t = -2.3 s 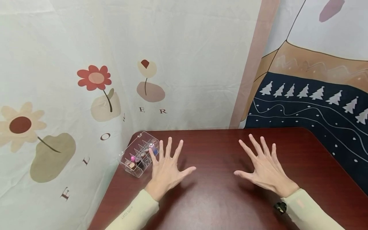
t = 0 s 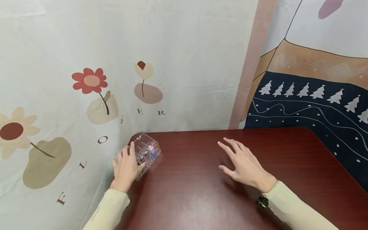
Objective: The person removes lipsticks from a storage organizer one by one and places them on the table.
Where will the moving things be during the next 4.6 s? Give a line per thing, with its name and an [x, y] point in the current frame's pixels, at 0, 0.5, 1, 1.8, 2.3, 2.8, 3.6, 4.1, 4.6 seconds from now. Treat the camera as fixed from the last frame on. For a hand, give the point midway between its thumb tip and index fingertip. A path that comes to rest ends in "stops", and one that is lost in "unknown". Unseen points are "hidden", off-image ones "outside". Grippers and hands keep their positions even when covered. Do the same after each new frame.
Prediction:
clear plastic lipstick organizer: [140, 155] [142, 155] [144, 157] [153, 160] [162, 162] [170, 165] [181, 165] [187, 165] [194, 166]
bright pink lipstick: hidden hidden hidden hidden hidden hidden [172, 164] [178, 164] [186, 165]
left hand: [134, 153] [136, 154] [138, 155] [147, 157] [155, 159] [164, 162] [172, 162] [171, 164] [178, 164]
right hand: [214, 155] [199, 157] [186, 157] [172, 157] [169, 159] [171, 160] [182, 160] [189, 161] [197, 162]

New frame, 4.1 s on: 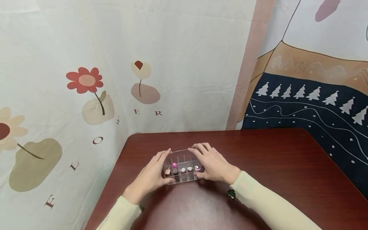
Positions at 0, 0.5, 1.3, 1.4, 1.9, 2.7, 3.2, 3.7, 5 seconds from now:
clear plastic lipstick organizer: [184, 166] [192, 168] [204, 167] [206, 167] [210, 167] [212, 167] stops
bright pink lipstick: [175, 165] [183, 166] [195, 165] [196, 165] [200, 165] stops
left hand: [168, 165] [175, 165] [188, 164] [189, 163] [191, 163] stops
right hand: [186, 162] [194, 163] [207, 163] [209, 163] [213, 164] [213, 164] [205, 160] [198, 162] [196, 167]

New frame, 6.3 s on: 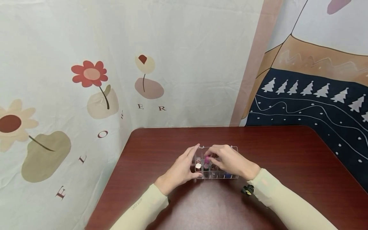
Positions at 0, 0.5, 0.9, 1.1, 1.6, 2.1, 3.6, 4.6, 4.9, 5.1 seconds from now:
bright pink lipstick: [207, 160] [209, 157] [214, 154] [217, 152] [225, 147] [232, 143] [249, 142] [249, 149] stops
right hand: [201, 159] [203, 154] [210, 152] [213, 150] [221, 144] [229, 140] [245, 139] [245, 145] stops

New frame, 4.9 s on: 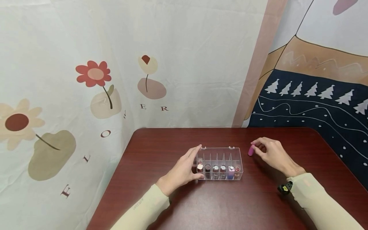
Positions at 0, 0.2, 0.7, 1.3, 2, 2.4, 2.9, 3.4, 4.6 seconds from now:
right hand: [247, 147] [247, 148] [248, 147] [249, 145] [239, 144] [229, 148] [218, 151] [209, 155] [197, 159]

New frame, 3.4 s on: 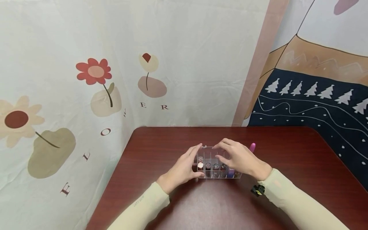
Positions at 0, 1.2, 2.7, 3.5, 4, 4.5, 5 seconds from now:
right hand: [210, 154] [197, 158] [195, 161] [196, 160] [197, 160] stops

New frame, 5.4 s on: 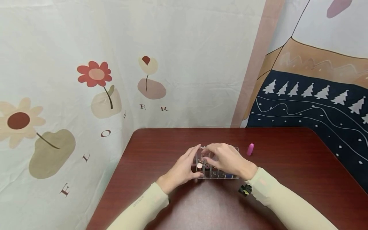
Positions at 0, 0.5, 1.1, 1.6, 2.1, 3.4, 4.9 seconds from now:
clear-capped rose gold lipstick: [202, 158] [203, 157] [206, 155] [210, 153] [215, 151] [227, 148] [239, 145]
right hand: [198, 157] [200, 155] [203, 153] [207, 151] [212, 149] [225, 145] [239, 142]

